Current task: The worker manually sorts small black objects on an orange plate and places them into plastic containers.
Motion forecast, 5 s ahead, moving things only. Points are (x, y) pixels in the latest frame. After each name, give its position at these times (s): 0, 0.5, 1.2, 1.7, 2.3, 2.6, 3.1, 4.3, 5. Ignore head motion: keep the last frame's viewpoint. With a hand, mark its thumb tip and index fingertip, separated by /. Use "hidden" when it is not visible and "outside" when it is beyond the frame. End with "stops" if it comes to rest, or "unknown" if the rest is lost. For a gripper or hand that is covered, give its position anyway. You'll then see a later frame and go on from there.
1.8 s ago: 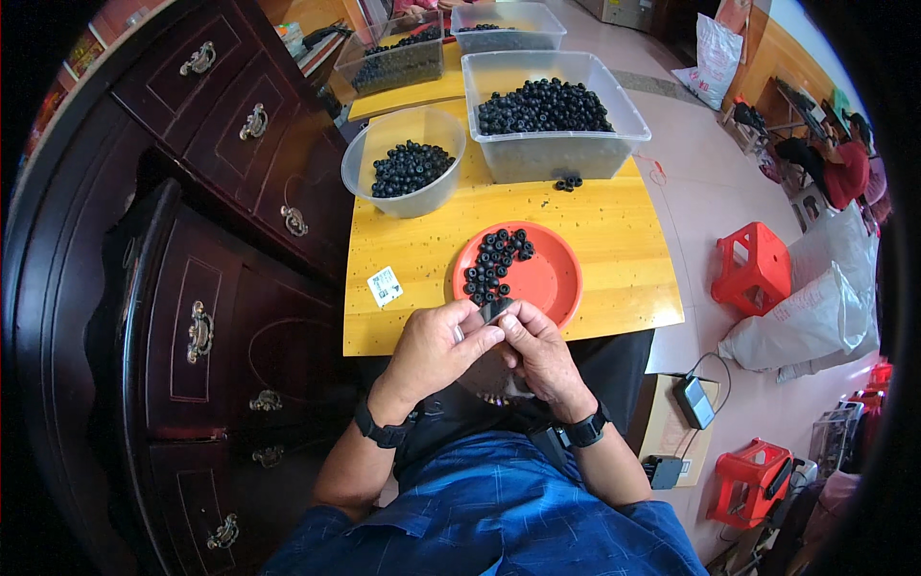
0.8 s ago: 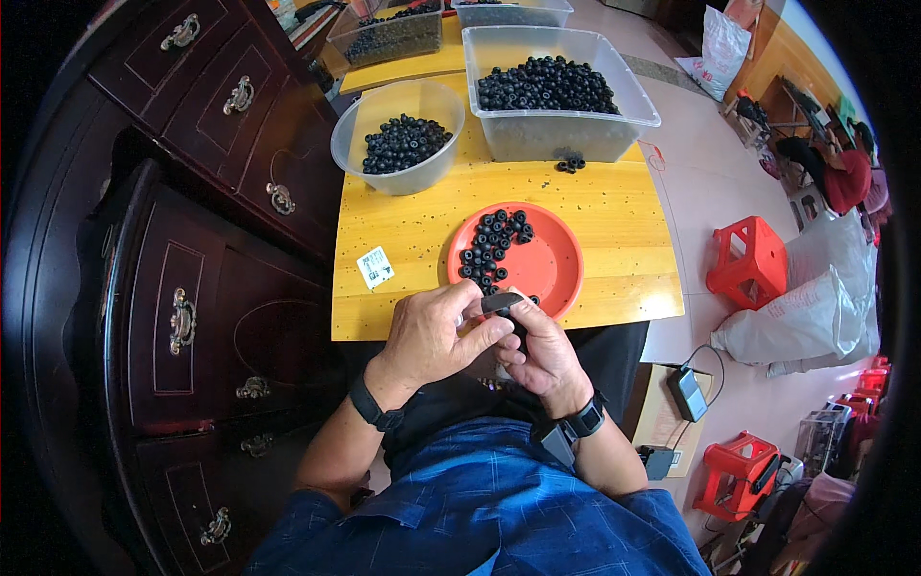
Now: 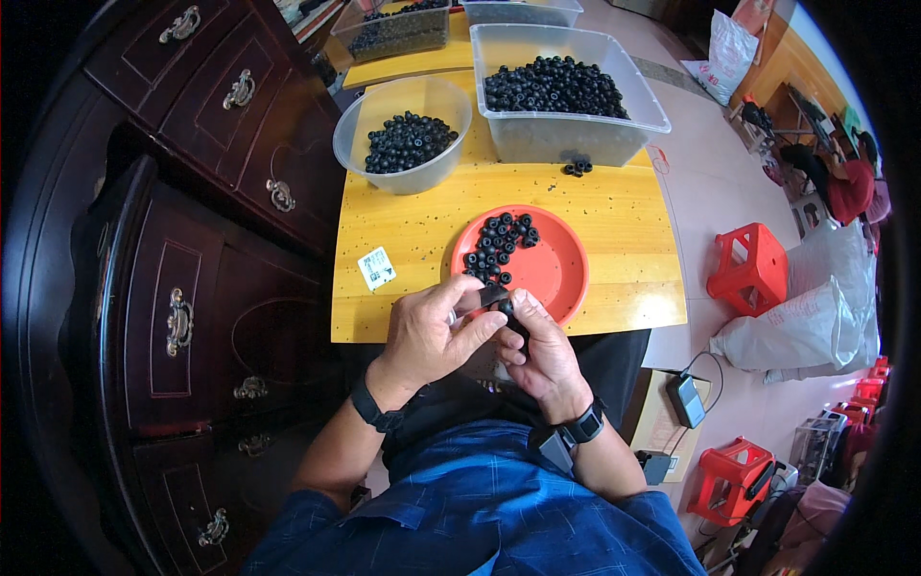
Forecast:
small knife blade: (488, 297) (476, 293) (494, 261) (512, 320) (465, 291) (469, 295) (474, 309) (504, 297) (508, 301)
small black ring bead: hidden hidden hidden hidden (497, 292) (498, 295) (497, 307) (512, 309) (511, 313)
left hand: (501, 318)/(484, 296) (499, 319)/(497, 303) (486, 274)/(487, 240) (507, 328)/(497, 318) (482, 299)/(483, 293) (490, 307)/(484, 305) (498, 323)/(504, 293) (513, 323)/(500, 309) (518, 325)/(504, 298)
right hand: (520, 292)/(510, 299) (515, 296)/(498, 307) (545, 276)/(500, 274) (532, 285)/(505, 279) (516, 290)/(498, 280) (513, 293)/(495, 287) (516, 297)/(494, 305) (534, 291)/(501, 305) (526, 296)/(499, 304)

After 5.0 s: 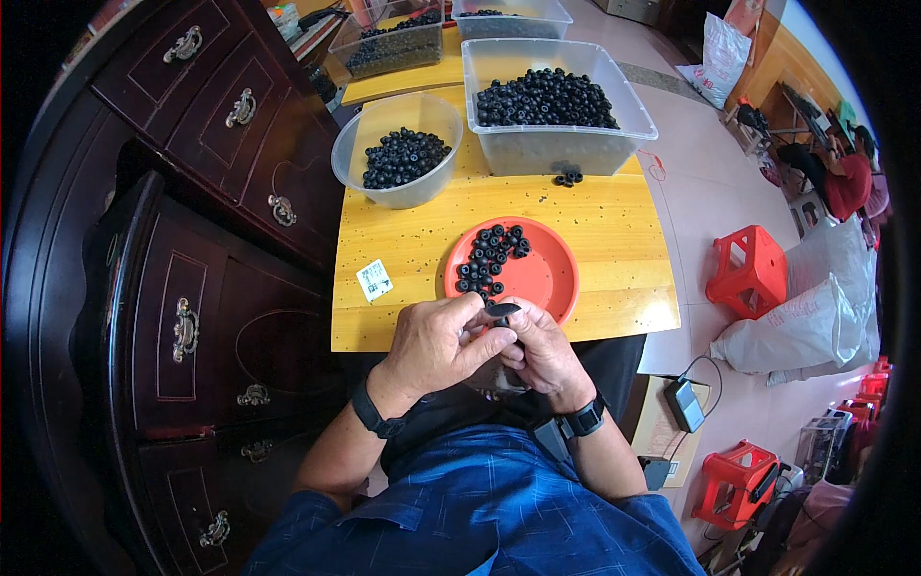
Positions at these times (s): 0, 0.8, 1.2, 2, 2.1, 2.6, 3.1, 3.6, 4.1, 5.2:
small knife blade: (498, 310) (485, 305) (488, 306) (504, 329) (497, 313) (483, 310) (470, 325) (463, 319) (484, 314) (489, 342)
left hand: (507, 333)/(494, 307) (501, 330)/(480, 317) (488, 322)/(482, 306) (498, 335)/(500, 316) (496, 324)/(495, 306) (492, 320)/(491, 300) (494, 328)/(497, 306) (489, 329)/(472, 325) (496, 337)/(489, 306) (495, 326)/(492, 300)
right hand: (515, 304)/(490, 312) (515, 303)/(486, 317) (505, 304)/(482, 319) (518, 296)/(485, 287) (520, 296)/(487, 287) (507, 302)/(484, 299) (506, 307)/(479, 310) (514, 304)/(495, 298) (513, 308)/(497, 309) (515, 301)/(498, 305)

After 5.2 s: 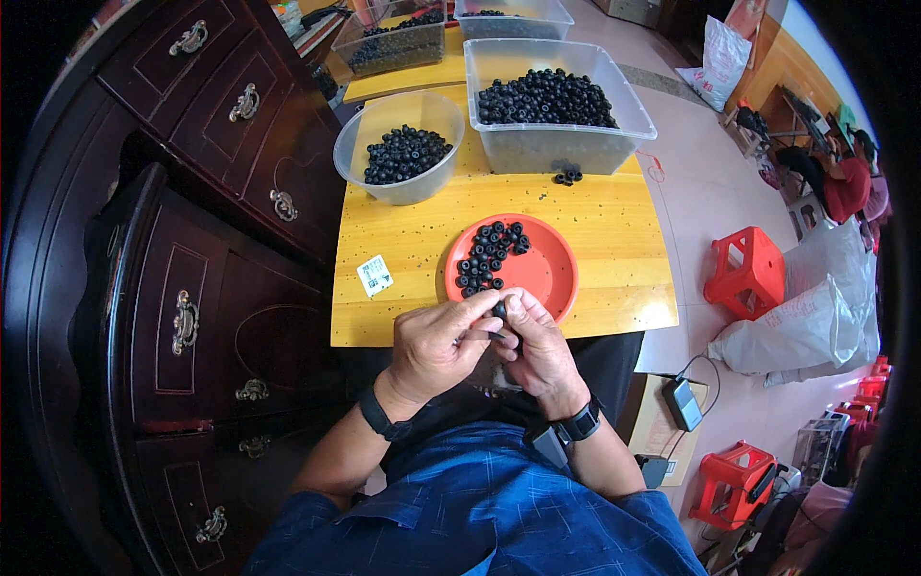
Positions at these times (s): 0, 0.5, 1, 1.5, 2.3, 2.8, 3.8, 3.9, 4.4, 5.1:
small knife blade: (489, 336) (497, 337) (484, 284) (505, 317) (489, 305) (470, 309) (469, 282) (475, 280) (485, 274) (483, 274)
small black ring bead: hidden hidden hidden hidden (494, 313) (497, 318) (484, 291) (484, 291) (485, 285) (488, 281)
left hand: (495, 320)/(493, 294) (499, 317)/(505, 294) (479, 287)/(472, 263) (500, 325)/(506, 302) (492, 327)/(474, 322) (494, 327)/(487, 328) (481, 300)/(467, 296) (484, 299)/(466, 289) (494, 293)/(474, 278) (495, 289)/(476, 279)
right hand: (515, 296)/(498, 300) (516, 293)/(502, 300) (512, 292)/(493, 301) (530, 280)/(486, 276) (503, 304)/(497, 305) (512, 297)/(501, 313) (496, 272)/(484, 278) (495, 270)/(483, 274) (495, 269)/(489, 271) (500, 262)/(495, 271)

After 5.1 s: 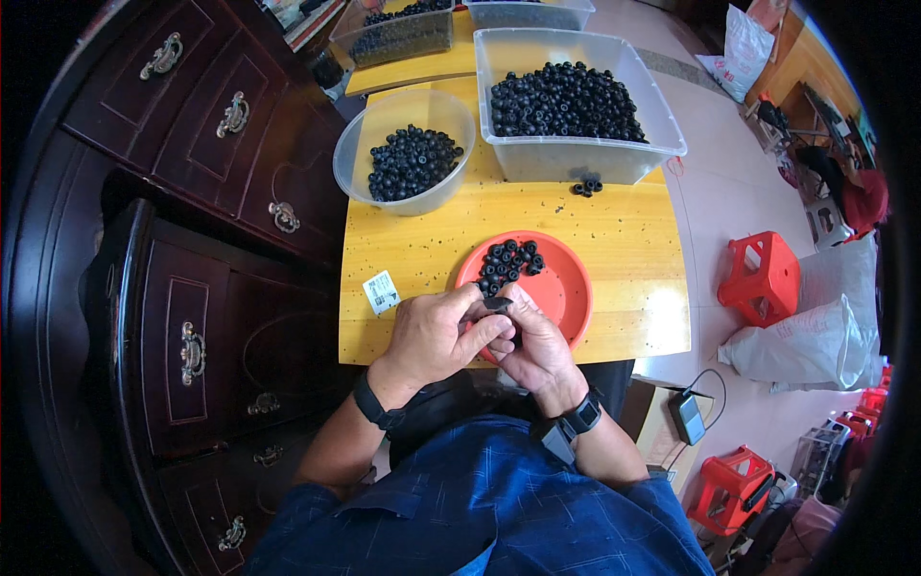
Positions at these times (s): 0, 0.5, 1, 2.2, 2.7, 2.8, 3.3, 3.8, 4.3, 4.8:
small knife blade: (494, 304) (498, 303) (489, 302) (468, 270) (478, 307) (471, 304) (467, 304) (490, 307) (499, 305) (499, 305)
small black ring bead: hidden hidden hidden (518, 331) (500, 311) stops
left hand: (506, 323)/(487, 307) (513, 326)/(493, 302) (506, 321)/(490, 312) (468, 273)/(464, 246) (501, 322)/(504, 300) (496, 320)/(505, 296) (493, 324)/(505, 297) (503, 326)/(483, 306) (514, 329)/(488, 311) (513, 325)/(488, 309)
right hand: (512, 292)/(506, 300) (514, 294)/(507, 302) (521, 292)/(513, 302) (549, 275)/(505, 276) (537, 285)/(500, 283) (527, 295)/(499, 292) (513, 304)/(497, 302) (525, 299)/(501, 293) (515, 302)/(502, 300) (513, 301)/(499, 300)

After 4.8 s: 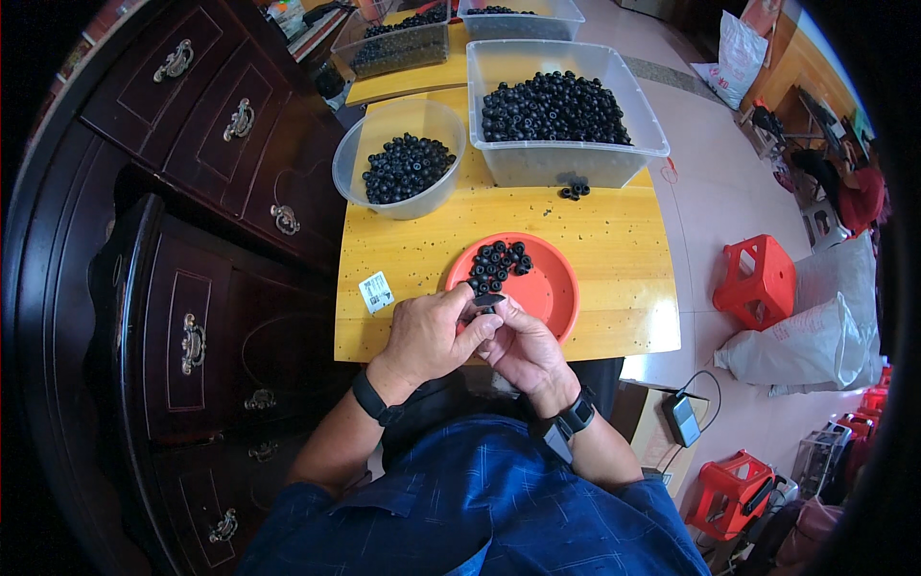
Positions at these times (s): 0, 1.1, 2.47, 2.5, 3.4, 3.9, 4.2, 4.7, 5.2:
small knife blade: (486, 301) (484, 291) (445, 292) (445, 292) (451, 286) (450, 291) (449, 289) (449, 288) (437, 297)
handful of black ring beads: hidden hidden hidden hidden (482, 335) hidden hidden hidden (552, 324)
left hand: (500, 320)/(476, 305) (496, 313)/(485, 303) (454, 308)/(441, 305) (454, 308)/(442, 306) (457, 306)/(442, 310) (456, 310)/(440, 316) (456, 309)/(441, 316) (455, 308)/(443, 314) (450, 316)/(431, 323)
right hand: (500, 298)/(487, 297) (500, 294)/(493, 302) (476, 364)/(480, 323) (475, 361)/(480, 319) (481, 360)/(491, 337) (491, 343)/(505, 333) (497, 331)/(514, 323) (535, 296)/(534, 300) (573, 287)/(544, 278)

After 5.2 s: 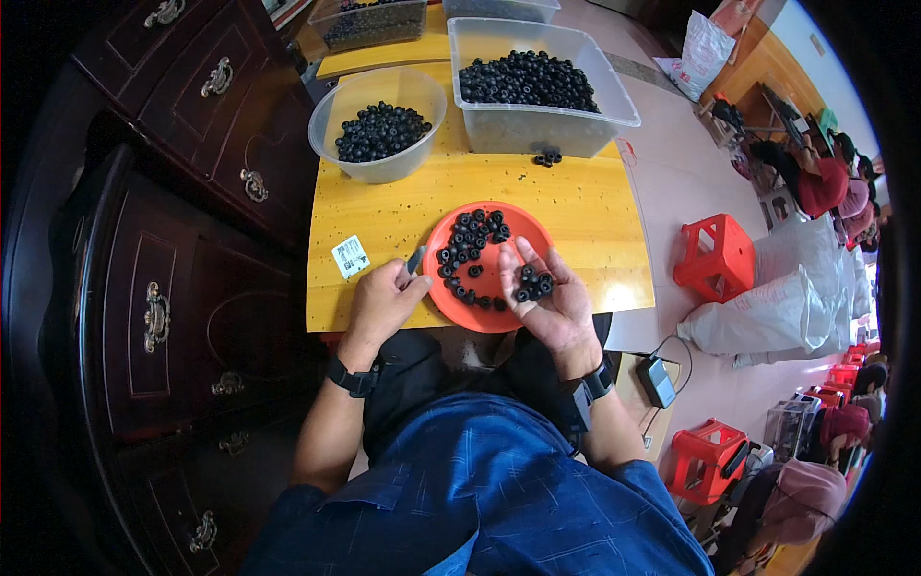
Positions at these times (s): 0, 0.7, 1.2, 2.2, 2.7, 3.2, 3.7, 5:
small knife blade: (413, 262) (483, 311) (461, 304) (450, 301) (452, 310) (423, 265) (422, 263) hidden
handful of black ring beads: (532, 284) (503, 322) (503, 319) (494, 324) (497, 333) hidden hidden hidden
black sandal: hidden hidden hidden hidden hidden (640, 264) (640, 264) (627, 243)
left hand: (427, 281)/(407, 290) (481, 330)/(475, 306) (468, 319)/(460, 310) (466, 324)/(463, 311) (472, 328)/(471, 313) (440, 284)/(432, 276) (432, 287)/(423, 280) (412, 291)/(409, 286)
right hand: (551, 247)/(523, 238) (513, 281)/(485, 273) (509, 287)/(494, 284) (501, 290)/(486, 289) (505, 298)/(491, 295) (495, 241)/(469, 234) (712, 297)/(708, 289) (637, 263)/(636, 259)

